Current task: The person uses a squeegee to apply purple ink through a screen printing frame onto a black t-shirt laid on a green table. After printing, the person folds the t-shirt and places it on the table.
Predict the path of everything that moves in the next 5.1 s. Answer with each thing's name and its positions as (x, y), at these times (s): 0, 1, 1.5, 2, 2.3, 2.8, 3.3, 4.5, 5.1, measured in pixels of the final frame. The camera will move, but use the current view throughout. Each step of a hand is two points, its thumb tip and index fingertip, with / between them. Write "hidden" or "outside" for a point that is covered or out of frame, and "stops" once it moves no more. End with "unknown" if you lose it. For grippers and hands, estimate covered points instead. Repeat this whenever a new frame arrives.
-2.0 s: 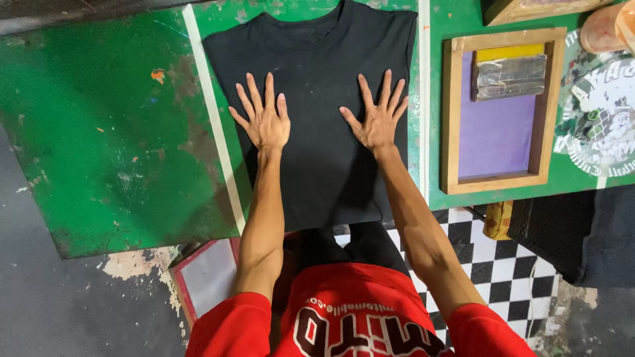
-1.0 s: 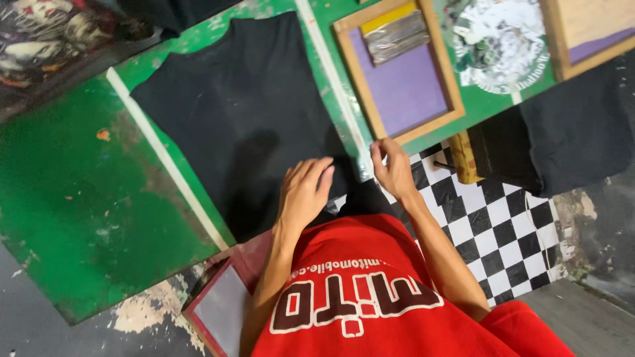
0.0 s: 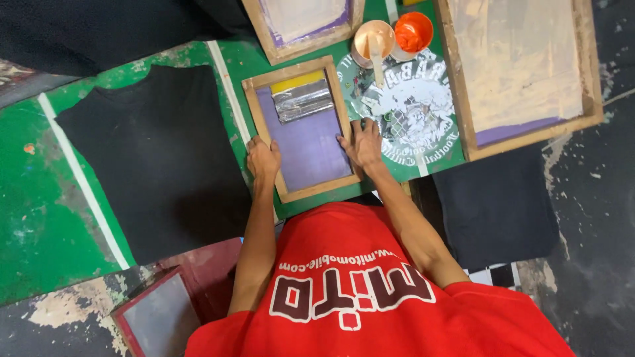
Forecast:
wooden printing frame with purple mesh: (305, 129) (167, 164) (156, 158) (156, 157) (157, 156) (155, 156) (144, 156) (148, 157) (143, 160)
squeegee with yellow blade and taped handle: (302, 96) (302, 96) (302, 96) (302, 96) (302, 96) (302, 96) (170, 127) (186, 180) (170, 131)
left hand: (274, 141)/(261, 141) (144, 182)/(137, 180) (130, 173)/(126, 171) (130, 172)/(126, 170) (130, 171)/(124, 168) (135, 170)/(115, 161) (162, 154)/(154, 116) (174, 189)/(166, 165) (156, 142)/(158, 118)
right hand: (338, 139)/(351, 125) (203, 166)/(216, 154) (195, 161)/(205, 154) (196, 158)/(206, 153) (196, 157)/(208, 153) (191, 156)/(204, 148) (189, 158)/(185, 142) stops

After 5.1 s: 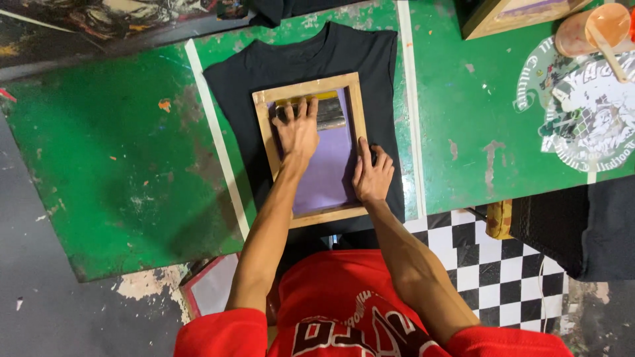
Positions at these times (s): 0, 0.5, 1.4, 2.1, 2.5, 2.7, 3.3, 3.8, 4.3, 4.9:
squeegee with yellow blade and taped handle: (311, 113) (314, 141) (308, 118) (307, 140) (307, 130) (311, 178) (304, 127) (313, 191) (303, 152) (306, 170)
left hand: (308, 127)/(315, 99) (312, 154)/(318, 128) (304, 133)/(313, 103) (309, 159)/(313, 125) (303, 146)/(311, 116) (311, 192)/(317, 164) (297, 140)/(309, 107) (312, 198)/(320, 172) (302, 167)/(309, 135) (306, 184)/(314, 154)

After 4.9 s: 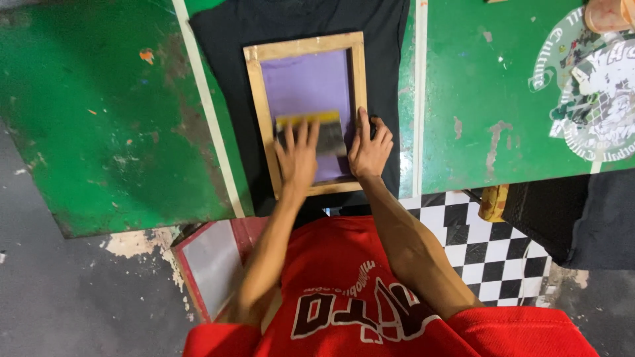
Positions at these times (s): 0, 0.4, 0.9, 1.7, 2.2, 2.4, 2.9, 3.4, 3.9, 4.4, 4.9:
wooden printing frame with purple mesh: (309, 115) (309, 119) (309, 122) (310, 103) (322, 120) (324, 128) (327, 132) (328, 127) (327, 123) (319, 120) (320, 121)
squeegee with yellow blade and taped handle: (311, 135) (312, 161) (312, 91) (322, 104) (322, 104) (322, 104) (322, 104) (322, 104) (322, 104) (318, 88) (321, 114)
left hand: (308, 151)/(318, 119) (314, 184)/(319, 147) (304, 119)/(318, 79) (294, 182)/(285, 170) (298, 195)/(290, 178) (298, 198)/(272, 175) (299, 202)/(273, 179) (300, 202)/(275, 182) (291, 179)/(288, 176) (310, 113)/(328, 73) (323, 137)/(330, 99)
right hand: (359, 130)/(362, 109) (359, 134)/(361, 112) (362, 138)/(366, 118) (347, 187)/(354, 160) (366, 189)/(368, 176) (370, 195)/(374, 180) (374, 200)/(378, 185) (375, 197)/(379, 180) (368, 179)/(373, 178) (365, 138)/(368, 121) (365, 138)/(368, 121)

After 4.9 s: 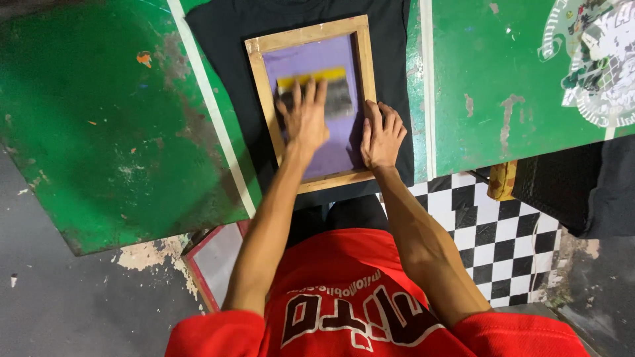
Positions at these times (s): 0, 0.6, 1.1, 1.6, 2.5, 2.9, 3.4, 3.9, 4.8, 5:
wooden printing frame with purple mesh: (314, 103) (314, 105) (314, 112) stops
squeegee with yellow blade and taped handle: (314, 95) (314, 103) (316, 100) (323, 151) (326, 173) (313, 77) (325, 156) (316, 87) (320, 158) (315, 107)
left hand: (318, 121)/(324, 78) (317, 125)/(317, 87) (318, 122)/(318, 85) (324, 173)/(326, 136) (326, 182)/(332, 155) (312, 95)/(318, 59) (324, 169)/(329, 135) (315, 106)/(320, 68) (323, 173)/(323, 141) (318, 130)/(320, 90)

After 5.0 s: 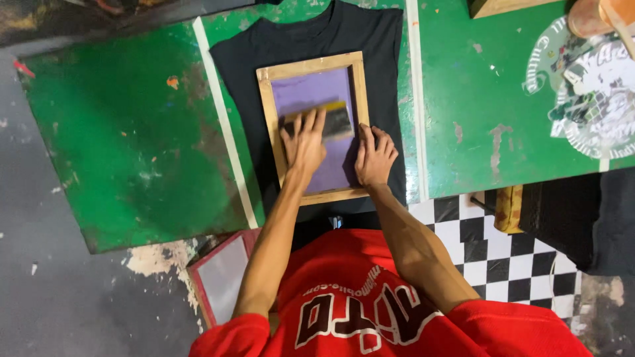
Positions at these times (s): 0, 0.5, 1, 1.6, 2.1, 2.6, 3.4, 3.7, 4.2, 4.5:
wooden printing frame with purple mesh: (316, 129) (317, 131) (319, 125) (320, 126) (326, 146) (326, 159) (327, 138) stops
squeegee with yellow blade and taped handle: (316, 122) (317, 101) (318, 99) (318, 99) (318, 99) (318, 99) (318, 99) (324, 104) (324, 101) (324, 138)
left hand: (319, 144)/(322, 108) (318, 134)/(323, 95) (296, 186)/(274, 165) (292, 181)/(279, 175) (286, 195)/(275, 191) (284, 206)/(274, 201) (302, 186)/(285, 160) (323, 138)/(328, 100) (325, 131)/(330, 88) (329, 161)/(331, 123)
right hand: (361, 142)/(362, 124) (363, 145)/(365, 127) (364, 137)/(366, 118) (357, 193)/(359, 179) (362, 206)/(367, 185) (361, 214)/(368, 192) (358, 185)/(376, 155) (364, 145)/(372, 125) stops

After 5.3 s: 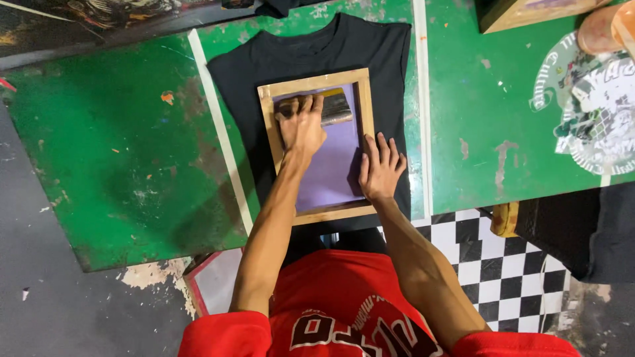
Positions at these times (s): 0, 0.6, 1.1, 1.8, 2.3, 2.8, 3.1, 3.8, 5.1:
wooden printing frame with purple mesh: (319, 147) (318, 147) (317, 147) (317, 147) (315, 147) (314, 147) (314, 148) (314, 148) (310, 134)
squeegee with yellow blade and taped handle: (315, 109) (323, 200) (313, 117) (315, 158) (314, 124) (318, 186) (315, 121) (322, 192) (301, 103)
left hand: (316, 127)/(321, 94) (325, 211)/(328, 184) (312, 130)/(320, 100) (317, 173)/(320, 141) (315, 137)/(321, 109) (321, 196)/(326, 169) (315, 139)/(323, 108) (323, 199)/(330, 174) (312, 199)/(287, 173)
right hand: (362, 155)/(366, 135) (360, 155)/(364, 135) (360, 155)/(363, 136) (359, 154)/(363, 135) (359, 156)/(362, 137) (358, 155)/(361, 136) (359, 156)/(362, 137) (358, 156)/(361, 137) (342, 197)/(349, 164)

